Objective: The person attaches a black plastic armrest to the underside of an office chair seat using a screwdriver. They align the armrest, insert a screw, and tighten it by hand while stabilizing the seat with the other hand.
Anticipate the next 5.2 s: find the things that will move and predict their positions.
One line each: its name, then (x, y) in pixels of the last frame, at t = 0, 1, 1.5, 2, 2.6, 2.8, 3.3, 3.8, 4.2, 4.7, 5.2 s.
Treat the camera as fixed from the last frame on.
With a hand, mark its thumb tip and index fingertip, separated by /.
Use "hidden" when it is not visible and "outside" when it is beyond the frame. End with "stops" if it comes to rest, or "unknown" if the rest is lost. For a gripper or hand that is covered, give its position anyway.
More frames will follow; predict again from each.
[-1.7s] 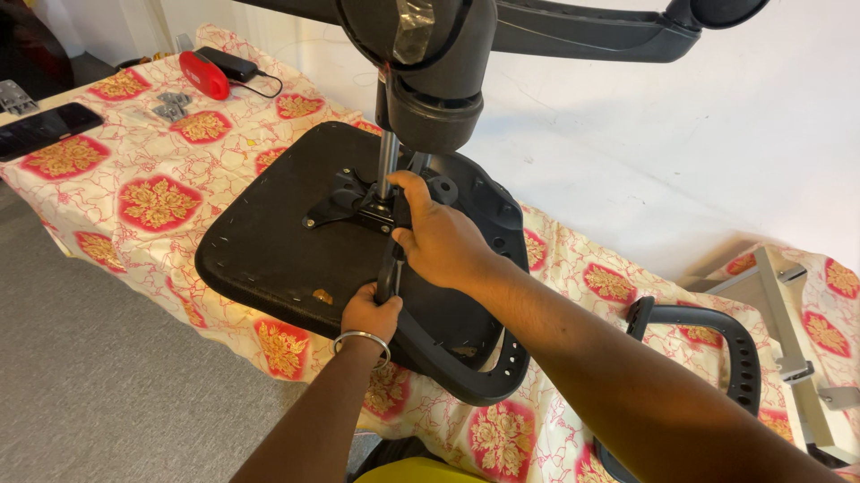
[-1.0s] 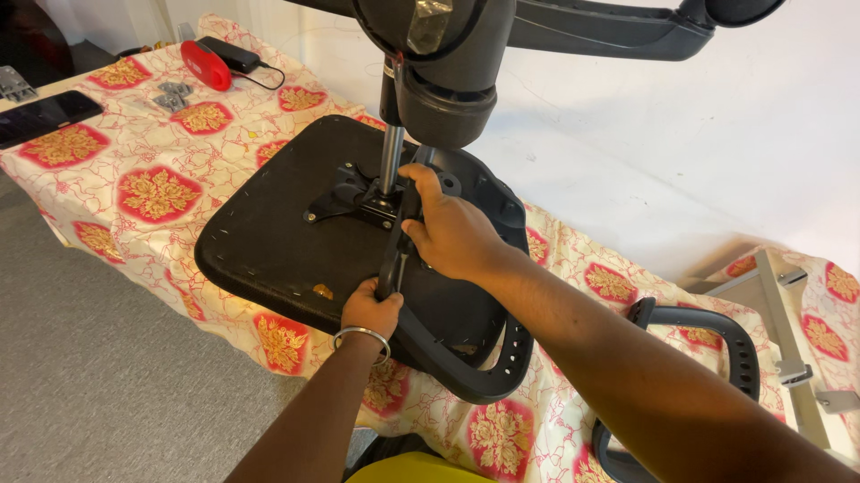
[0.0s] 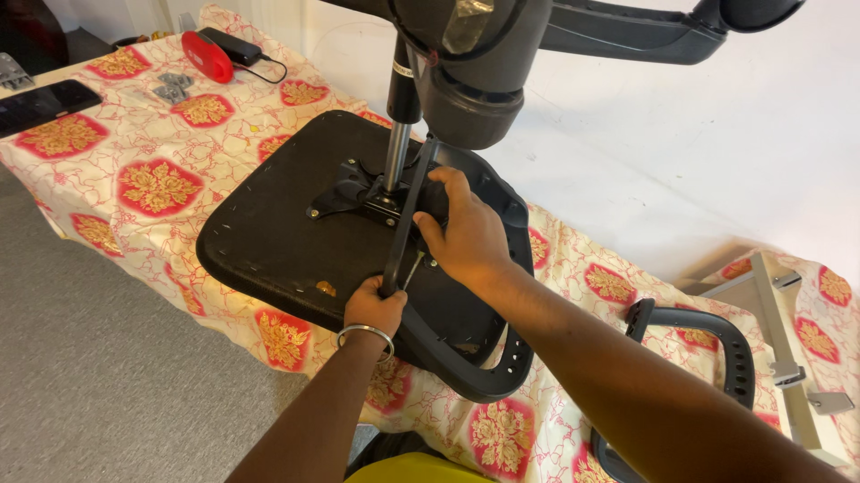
right hand: (419, 219)/(439, 175) (430, 222)/(449, 167) (423, 220)/(436, 181) (425, 223)/(431, 162) (433, 217)/(444, 167) (429, 213)/(447, 169) (420, 219)/(435, 177) (425, 213)/(436, 165) (422, 213)/(433, 164) (424, 213)/(448, 168) (436, 211)/(467, 178)

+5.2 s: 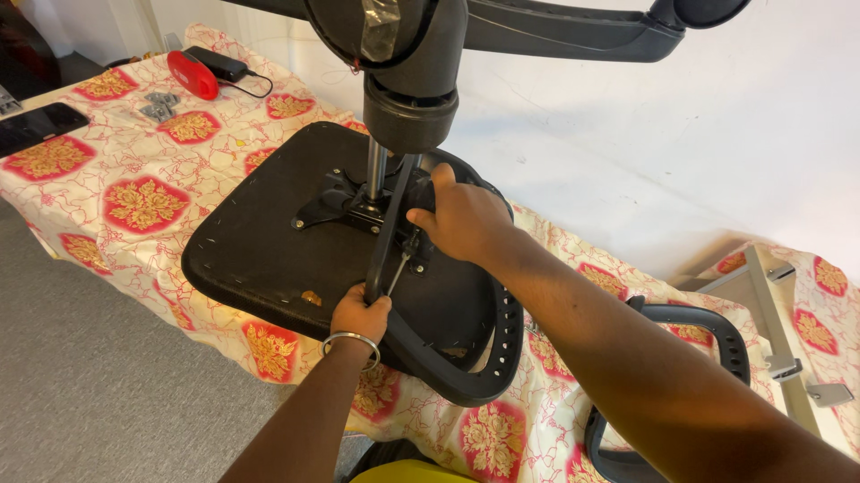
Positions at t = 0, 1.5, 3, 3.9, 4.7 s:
right hand: (414, 216)/(445, 183) (408, 227)/(428, 175) (407, 237)/(401, 187) (404, 226)/(411, 184) (389, 222)/(392, 175)

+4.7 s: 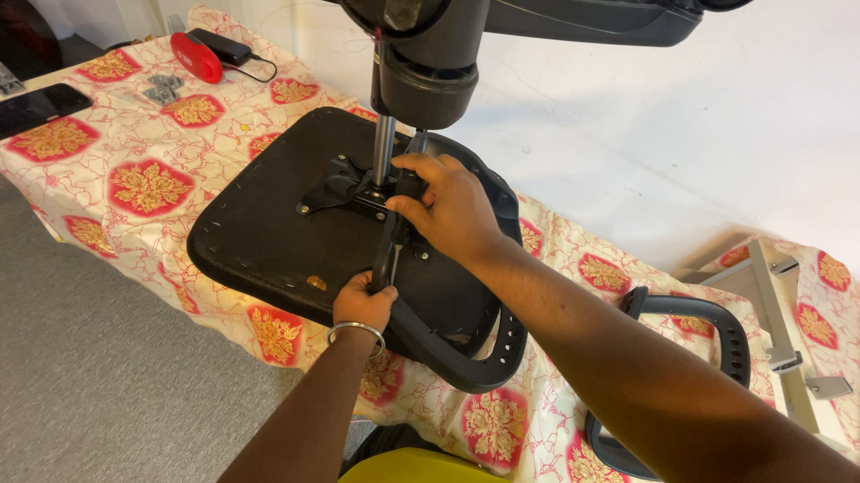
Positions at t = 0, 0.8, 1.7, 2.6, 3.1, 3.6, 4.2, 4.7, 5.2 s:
right hand: (395, 210)/(398, 162) (401, 212)/(406, 167) (393, 219)/(412, 180) (403, 225)/(406, 179) (401, 218)/(403, 167) (411, 211)/(400, 163) stops

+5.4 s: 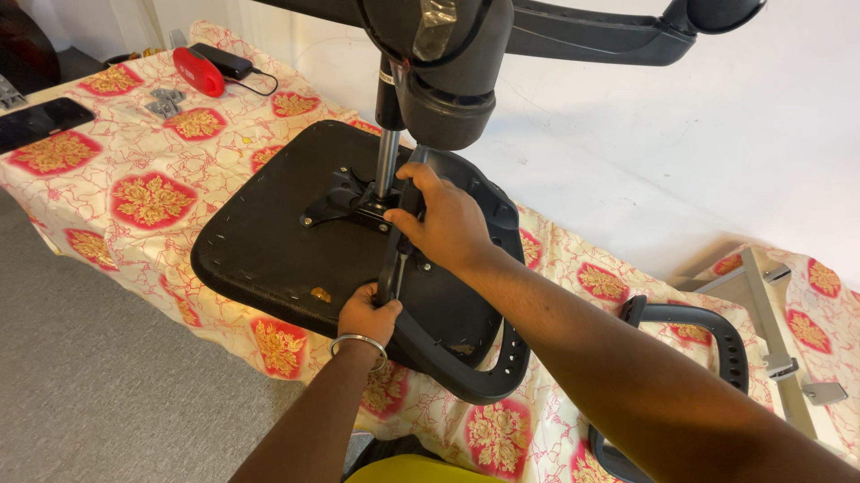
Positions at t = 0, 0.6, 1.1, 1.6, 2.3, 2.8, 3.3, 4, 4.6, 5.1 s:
right hand: (395, 218)/(406, 173) (401, 223)/(420, 171) (399, 228)/(410, 171) (410, 220)/(422, 170) (411, 220)/(421, 172) (422, 213)/(424, 163) (412, 220)/(421, 174) (403, 216)/(413, 179) (388, 214)/(389, 174) (396, 212)/(382, 164)

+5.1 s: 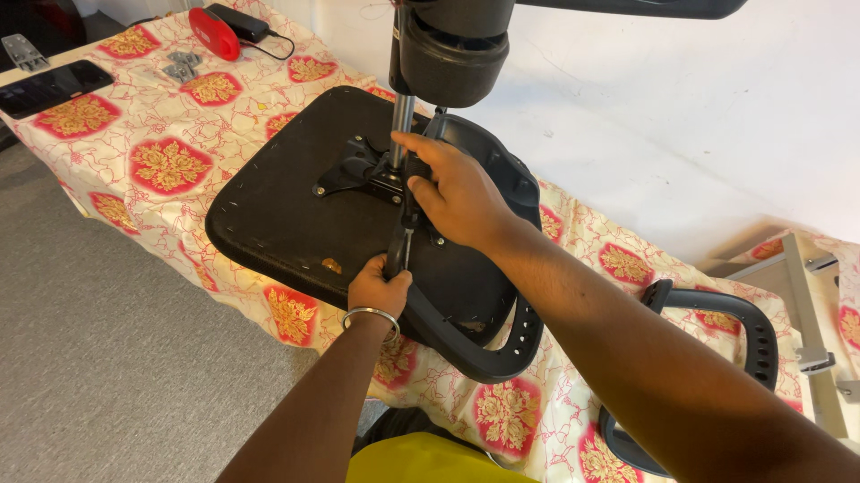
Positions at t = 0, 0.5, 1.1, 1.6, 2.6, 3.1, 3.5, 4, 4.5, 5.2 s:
black-handled screwdriver: (411, 212) (408, 210) (404, 218) (409, 223) (417, 220) (422, 217) (431, 222) (426, 224) (426, 228) (431, 229)
left hand: (406, 273)/(398, 265) (405, 275)/(397, 265) (406, 274)/(399, 268) (406, 276)/(399, 266) (406, 279)/(399, 268) (407, 282)/(401, 262) (407, 284)/(400, 267) (405, 284)/(400, 269) (422, 294)/(394, 263) (424, 303)/(398, 261)
right hand: (406, 182)/(391, 129) (404, 191)/(395, 135) (391, 212)/(385, 169) (406, 217)/(394, 176) (407, 217)/(411, 168) (429, 229)/(414, 206) (435, 230)/(433, 202) (437, 236)/(404, 204) (426, 233)/(412, 209) (427, 226)/(428, 192)

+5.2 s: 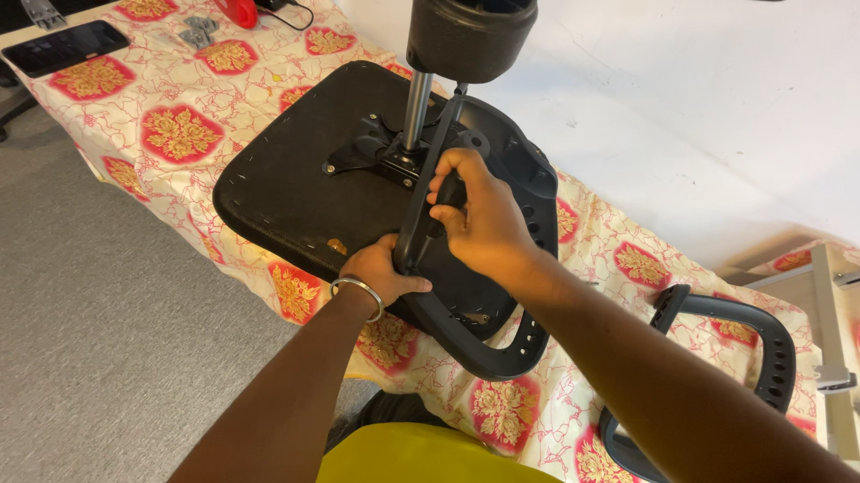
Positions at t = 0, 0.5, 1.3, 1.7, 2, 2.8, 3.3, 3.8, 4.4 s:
black-handled screwdriver: (439, 215) (440, 211) (462, 222) (437, 228) (444, 216) (450, 226) (446, 220) (443, 233) (441, 234)
left hand: (428, 291)/(405, 246) (399, 262)/(411, 243) (407, 231)/(415, 240) (404, 232)/(414, 242) (400, 233)/(412, 242) (401, 232)/(411, 244) (398, 226)/(411, 240) (401, 221)/(415, 236) (393, 221)/(410, 240)
right hand: (436, 211)/(439, 175) (430, 219)/(422, 168) (477, 162)/(479, 198) (439, 165)/(439, 204) (441, 168)/(439, 197) (451, 191)/(446, 221) (441, 172)/(443, 198) (452, 182)/(450, 207) (431, 178)/(442, 222)

